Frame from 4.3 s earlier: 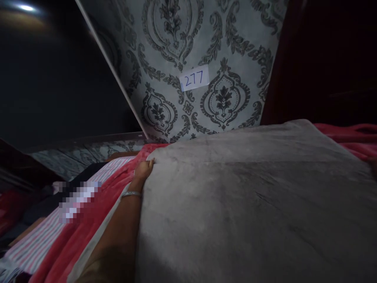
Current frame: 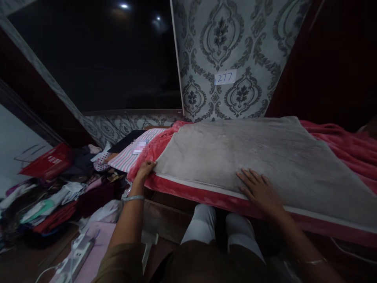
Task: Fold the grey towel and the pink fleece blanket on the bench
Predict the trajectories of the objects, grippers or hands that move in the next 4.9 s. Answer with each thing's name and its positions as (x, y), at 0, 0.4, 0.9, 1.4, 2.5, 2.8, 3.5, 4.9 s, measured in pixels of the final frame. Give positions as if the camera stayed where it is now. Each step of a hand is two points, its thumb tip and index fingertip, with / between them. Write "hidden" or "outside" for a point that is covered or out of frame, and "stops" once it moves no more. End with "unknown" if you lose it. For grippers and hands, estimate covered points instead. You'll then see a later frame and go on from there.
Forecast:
grey towel with woven band: (242, 164) (241, 162) (240, 160) (248, 161) (212, 156) (212, 157) (215, 158) (223, 154)
right hand: (240, 186)/(236, 174) (239, 187)/(236, 174) (238, 185)/(234, 173) (237, 184)/(233, 172) (235, 137)/(233, 138) (231, 134)/(231, 130) (235, 132)/(232, 131) (220, 153)/(223, 144)

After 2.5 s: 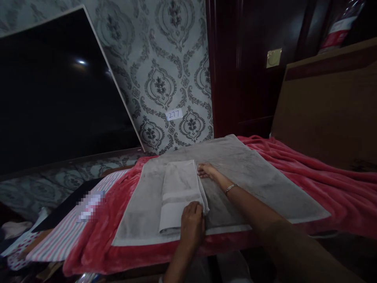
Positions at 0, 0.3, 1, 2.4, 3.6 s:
grey towel with woven band: (181, 193) (183, 194) (186, 193) (189, 189) (189, 189)
left hand: (196, 221)/(205, 212) (197, 222)/(206, 212) (205, 214)/(213, 212) (187, 205)/(183, 191) (200, 167)/(199, 161)
right hand: (197, 166)/(196, 167) (194, 163)/(194, 159) (198, 159)/(196, 159) (189, 186)/(189, 175) (197, 216)/(194, 196)

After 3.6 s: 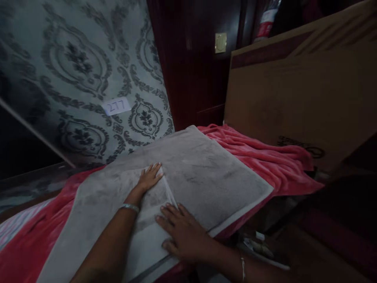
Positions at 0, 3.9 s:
grey towel with woven band: (147, 214) (166, 202)
left hand: (163, 173)/(162, 164) (143, 188)/(144, 179)
right hand: (161, 249)/(156, 218) (156, 256)/(142, 238)

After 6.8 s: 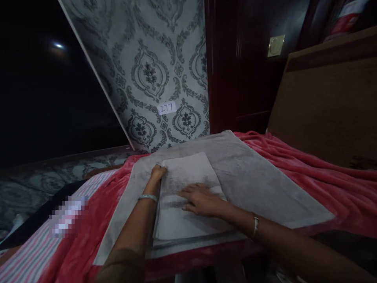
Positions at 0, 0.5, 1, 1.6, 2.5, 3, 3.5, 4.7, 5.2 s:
grey towel with woven band: (188, 191) (192, 188) (192, 192) (192, 192) (192, 192) (193, 197) (192, 193) (199, 208) (195, 197)
left hand: (165, 168)/(163, 170) (165, 164)/(164, 165) (175, 160)/(171, 156) (183, 167)/(178, 161) (172, 200)/(168, 188) (167, 219)/(154, 203) (162, 207)/(157, 196) (161, 189)/(159, 191) (157, 174)/(154, 174)
right hand: (182, 213)/(175, 198) (174, 225)/(165, 205) (187, 166)/(184, 158) (193, 168)/(194, 160) (217, 228)/(207, 210) (213, 236)/(206, 212) (184, 225)/(173, 205) (225, 170)/(226, 174) (224, 170)/(221, 166)

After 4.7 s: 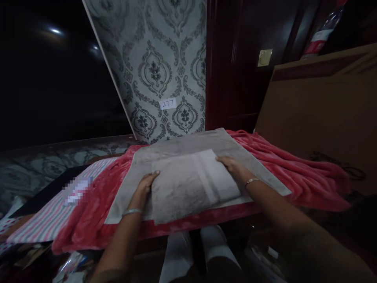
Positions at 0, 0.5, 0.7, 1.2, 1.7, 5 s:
grey towel with woven band: (191, 184) (189, 177) (186, 172) (186, 177) (186, 177) (207, 184)
left hand: (161, 169)/(159, 172) (158, 159)/(154, 160) (159, 159)/(155, 159) (173, 159)/(169, 153) (179, 165)/(176, 159) (185, 158)/(185, 159)
right hand: (215, 157)/(215, 161) (214, 158)/(212, 155) (211, 159)/(210, 157) (192, 159)/(192, 151) (189, 164)/(190, 158) (234, 181)/(232, 181)

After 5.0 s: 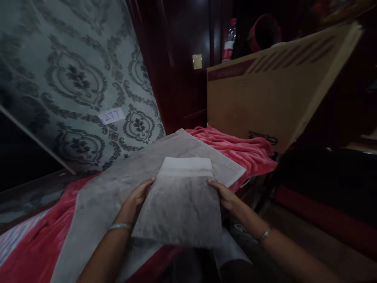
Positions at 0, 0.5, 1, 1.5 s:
grey towel with woven band: (183, 198) (230, 183) outside outside
left hand: (152, 178)/(152, 178) (202, 150)/(193, 138) (345, 128)/(333, 113) (341, 138)/(344, 125)
right hand: (206, 183)/(204, 183) (281, 169)/(271, 157) outside outside

